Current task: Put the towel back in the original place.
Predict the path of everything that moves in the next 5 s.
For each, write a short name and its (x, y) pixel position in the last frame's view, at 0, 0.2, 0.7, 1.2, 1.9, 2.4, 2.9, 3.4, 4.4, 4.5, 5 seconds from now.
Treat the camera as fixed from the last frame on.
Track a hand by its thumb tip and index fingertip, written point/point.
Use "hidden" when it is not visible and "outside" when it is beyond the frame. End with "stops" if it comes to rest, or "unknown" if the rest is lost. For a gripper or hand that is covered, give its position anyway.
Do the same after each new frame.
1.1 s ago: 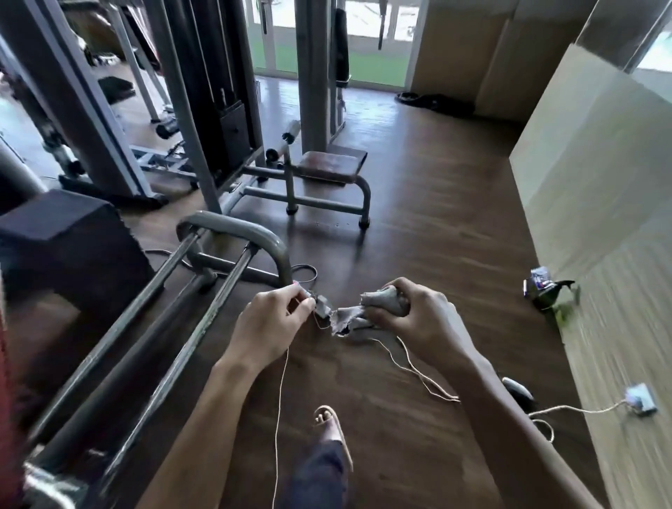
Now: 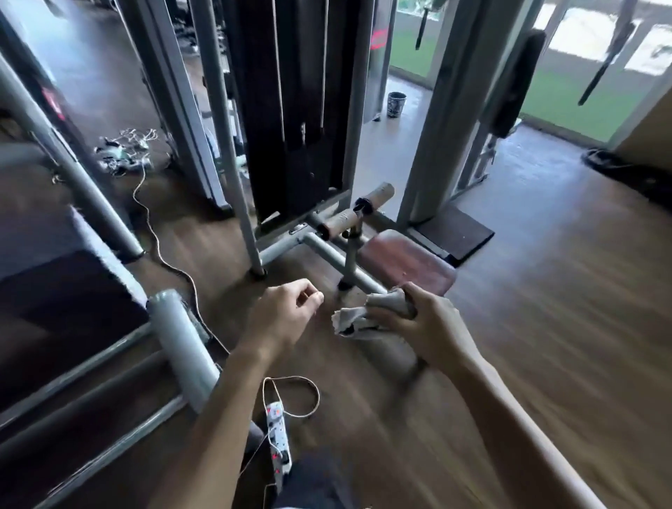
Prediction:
light gray towel: (372, 312) (367, 257) (288, 163) (200, 126) (67, 115) outside outside outside outside outside outside
left hand: (322, 294)/(316, 303) (325, 245)/(322, 255) (244, 173)/(247, 178) (165, 143)/(167, 151) (37, 139)/(45, 143) outside outside outside outside outside outside
right hand: (370, 310)/(388, 306) (366, 250)/(383, 252) (282, 155)/(292, 156) (195, 123)/(206, 121) (58, 109)/(74, 110) outside outside outside outside outside outside

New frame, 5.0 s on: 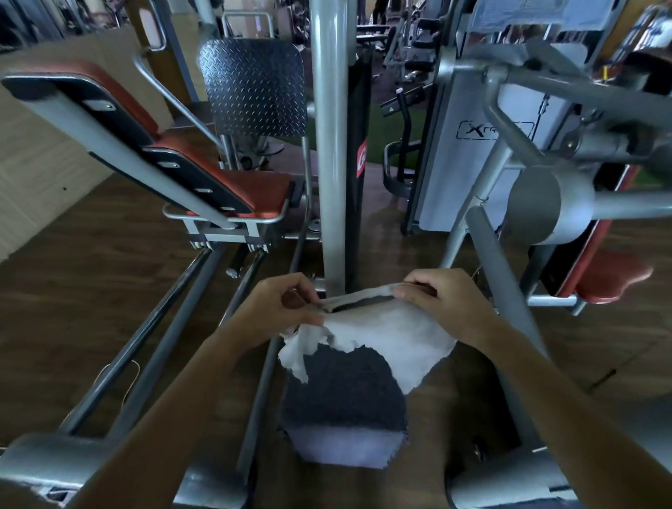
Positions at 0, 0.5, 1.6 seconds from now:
light gray towel: (378, 330) (375, 331) (350, 393)
left hand: (322, 319)/(316, 305) (318, 298)/(323, 302) (318, 374)/(305, 360)
right hand: (394, 287)/(402, 302) (373, 297)/(376, 299) (379, 375)/(393, 356)

